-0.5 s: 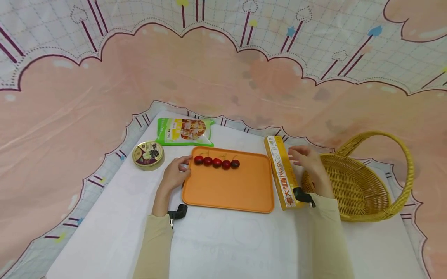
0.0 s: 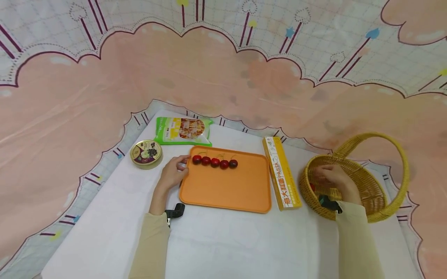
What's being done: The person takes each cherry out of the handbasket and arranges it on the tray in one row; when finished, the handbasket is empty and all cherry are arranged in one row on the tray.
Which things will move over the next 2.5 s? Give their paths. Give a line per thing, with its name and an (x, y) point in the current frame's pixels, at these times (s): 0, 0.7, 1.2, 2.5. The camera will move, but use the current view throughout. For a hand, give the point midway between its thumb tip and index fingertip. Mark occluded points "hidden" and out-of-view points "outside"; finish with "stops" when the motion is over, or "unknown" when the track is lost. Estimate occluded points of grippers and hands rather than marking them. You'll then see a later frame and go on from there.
red cherry: (312, 187) (313, 179) (314, 173) (273, 161)
right hand: (309, 170) (303, 179) (307, 169) (272, 158)

